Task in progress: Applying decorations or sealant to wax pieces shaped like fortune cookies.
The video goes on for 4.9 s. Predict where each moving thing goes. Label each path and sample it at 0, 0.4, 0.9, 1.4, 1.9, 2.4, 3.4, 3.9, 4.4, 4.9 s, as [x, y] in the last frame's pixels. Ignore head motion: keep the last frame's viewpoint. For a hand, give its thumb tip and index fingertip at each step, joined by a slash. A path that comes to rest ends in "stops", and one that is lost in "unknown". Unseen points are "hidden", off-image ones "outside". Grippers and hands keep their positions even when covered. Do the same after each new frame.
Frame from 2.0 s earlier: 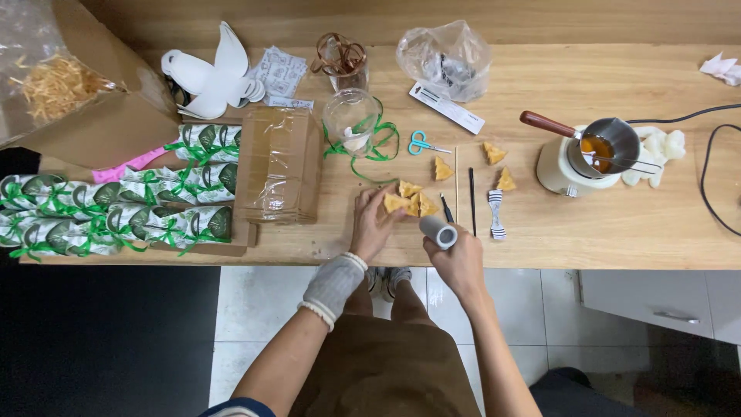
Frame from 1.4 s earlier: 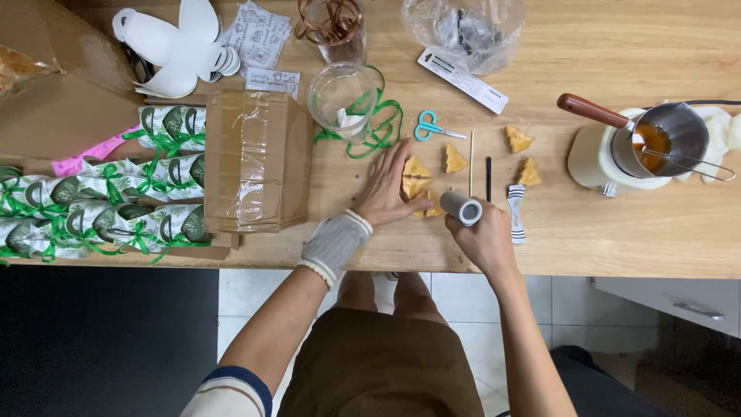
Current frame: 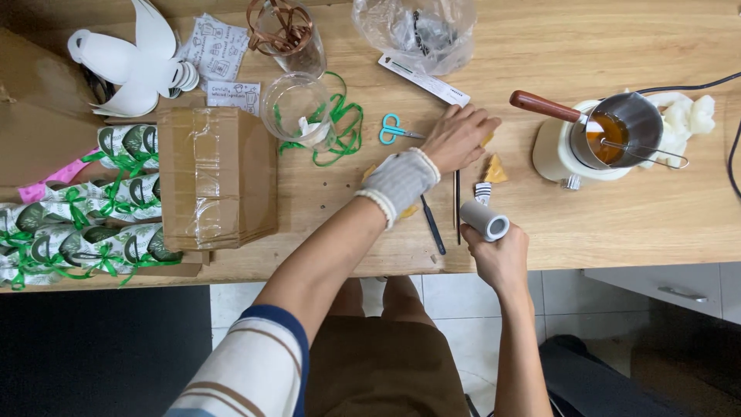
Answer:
gray handheld heat gun: [485, 220] [492, 224] [505, 230] [496, 234] [493, 234] [466, 226] [404, 190] [398, 181] [398, 180] [413, 181]
yellow triangular wax piece: [486, 138] [468, 148] [447, 161] [427, 173] [436, 176] [427, 180] [398, 191] stops
yellow triangular wax piece: [496, 171] [496, 171] [479, 171] [452, 236] [443, 205] [429, 205] hidden hidden hidden hidden
left hand: [476, 152]/[496, 124] [445, 195]/[455, 161] [473, 188]/[485, 160] [453, 248]/[447, 223] [450, 222]/[436, 189] [431, 219]/[434, 180] [393, 223]/[362, 165] [392, 222]/[362, 167] stops
right hand: [466, 228]/[474, 237] [473, 229]/[479, 236] [481, 234]/[485, 237] [475, 238]/[478, 243] [472, 238]/[476, 241] [454, 232]/[461, 229] [405, 202]/[415, 192] [401, 205]/[411, 194] [394, 199]/[406, 191] [400, 198]/[416, 193]

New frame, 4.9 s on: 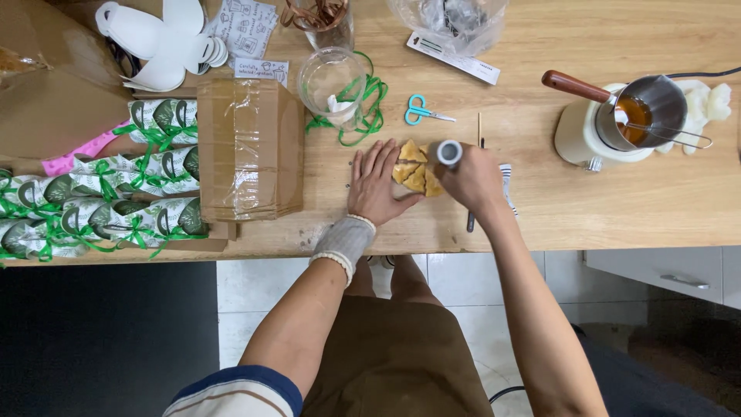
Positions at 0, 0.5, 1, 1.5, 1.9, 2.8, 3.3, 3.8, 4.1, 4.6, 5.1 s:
gray handheld heat gun: [447, 153] [464, 152] [478, 159] [453, 174] [442, 183] [419, 171] [441, 179] [483, 185] [500, 187] [492, 187] [513, 185]
yellow triangular wax piece: [403, 173] [403, 173] [403, 173] [403, 173] [403, 173] [403, 173] [403, 173] [403, 173] [409, 173] [418, 172] [418, 172]
left hand: [422, 199]/[396, 144] [423, 199]/[396, 145] [422, 199]/[396, 147] [422, 199]/[396, 151] [422, 200]/[396, 153] [422, 200]/[398, 150] [422, 198]/[395, 150] [403, 194]/[391, 163] [404, 192]/[395, 161] [406, 193]/[398, 159] [455, 155]/[453, 134]
right hand: [434, 171]/[449, 166] [453, 168]/[462, 161] [459, 171]/[472, 170] [436, 188]/[449, 180] [428, 193]/[435, 177] [421, 185]/[424, 169] [443, 194]/[452, 188] [477, 199]/[484, 192] [486, 196]/[486, 193] [475, 196]/[474, 193] [493, 190]/[488, 185]

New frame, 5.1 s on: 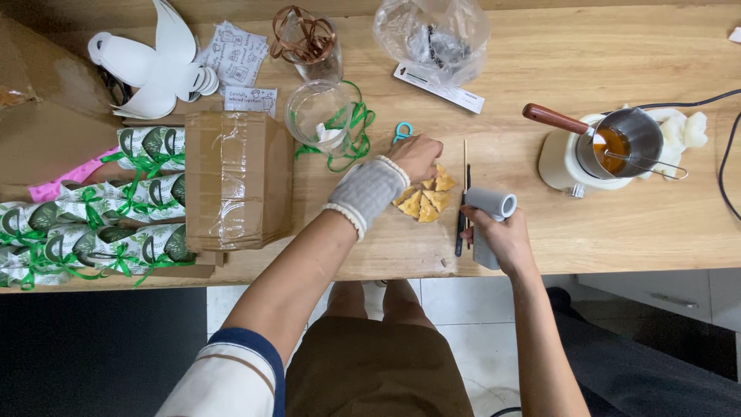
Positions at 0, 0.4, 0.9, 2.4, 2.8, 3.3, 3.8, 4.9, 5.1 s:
gray handheld heat gun: [490, 205] [491, 203] [481, 167] [466, 158] [473, 177] [474, 177] [484, 188] [481, 166] [484, 206]
small teal scissors: [403, 131] [418, 138] [430, 139] [414, 145] stops
yellow triangular wax piece: [428, 182] [419, 156] [421, 160] [424, 171] stops
left hand: [437, 175]/[434, 155] [411, 144]/[410, 143] [420, 155]/[430, 147] [422, 229]/[423, 154] [416, 234]/[422, 157] [400, 238]/[408, 160] [401, 229]/[408, 161] [404, 220]/[391, 174] [413, 231]/[393, 164]
right hand: [471, 210]/[466, 205] [472, 206]/[469, 201] [462, 175]/[461, 174] [452, 169]/[450, 166] [456, 185]/[456, 180] [458, 183]/[459, 178] [465, 195]/[466, 190] [464, 176]/[464, 173] [468, 211]/[465, 208]

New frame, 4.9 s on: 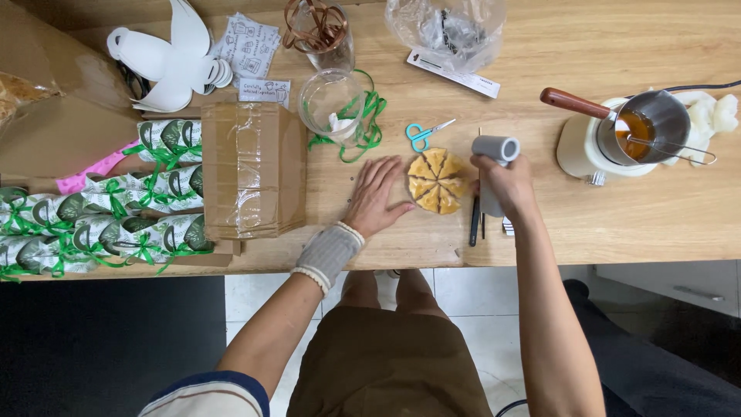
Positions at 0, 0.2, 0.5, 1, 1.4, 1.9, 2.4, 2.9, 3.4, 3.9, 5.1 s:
gray handheld heat gun: [494, 152] [497, 194] [491, 202] [490, 202] [449, 160] [461, 170] [445, 190] [431, 186] [427, 178] [423, 186] [434, 159]
left hand: [414, 209]/[402, 161] [424, 219]/[404, 151] [443, 222]/[421, 149] [409, 221]/[380, 166] [394, 207]/[373, 169] stops
right hand: [477, 162]/[477, 159] [480, 198]/[478, 195] [472, 206]/[471, 201] [468, 211]/[471, 205] [440, 182]/[450, 177] [448, 189]/[462, 188] [439, 202]/[452, 200] [428, 200]/[440, 193] [425, 193]/[436, 188] [421, 198]/[432, 193] [429, 176]/[440, 170]

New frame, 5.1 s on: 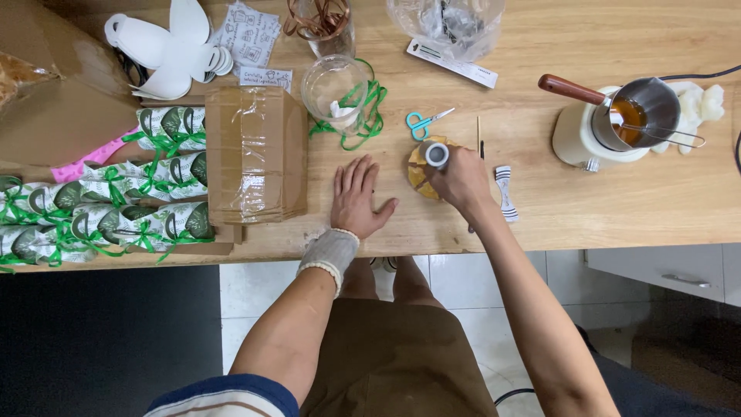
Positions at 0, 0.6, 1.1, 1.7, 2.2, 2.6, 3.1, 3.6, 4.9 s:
gray handheld heat gun: [434, 154] [455, 161] [456, 150] [449, 151] [442, 163] [456, 158] [447, 165] [448, 185] [447, 160]
right hand: [429, 171]/[440, 165] [448, 178]/[457, 176] [445, 164]/[458, 163] [441, 168]/[448, 161] [437, 175]/[450, 173] [445, 170]/[447, 164] [444, 177]/[453, 175] [446, 196]/[455, 191] [440, 181]/[448, 176]

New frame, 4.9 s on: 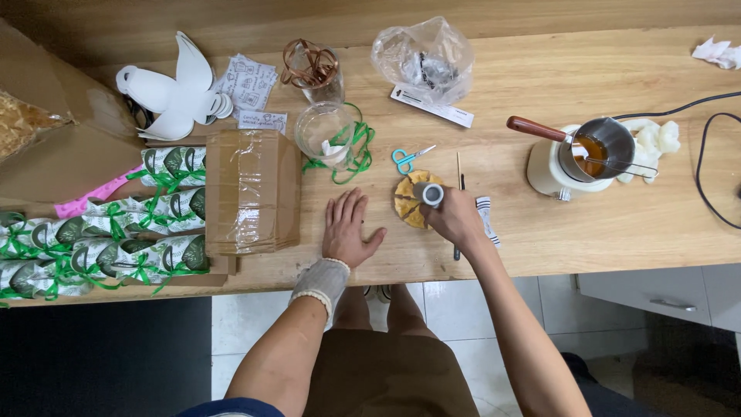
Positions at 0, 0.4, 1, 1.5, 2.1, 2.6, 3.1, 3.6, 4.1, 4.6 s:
gray handheld heat gun: [430, 193] [424, 195] [446, 220] [441, 217] [427, 191] [456, 223] [454, 234] [365, 218] [360, 205] [350, 197]
left hand: [384, 232]/[364, 197] [384, 232]/[364, 196] [384, 232]/[364, 197] [384, 232]/[365, 197] [385, 231]/[365, 197] [385, 233]/[366, 198] [385, 232]/[365, 198] [359, 214]/[350, 206] [352, 185]/[347, 184] [400, 180]/[400, 165]
right hand: [423, 212]/[431, 208] [421, 209]/[429, 205] [445, 231]/[456, 229] [443, 230]/[449, 223] [424, 210]/[425, 202] [450, 235]/[459, 232] [444, 244]/[453, 239] [357, 238]/[378, 213] [404, 239]/[408, 223] [446, 186]/[442, 167]

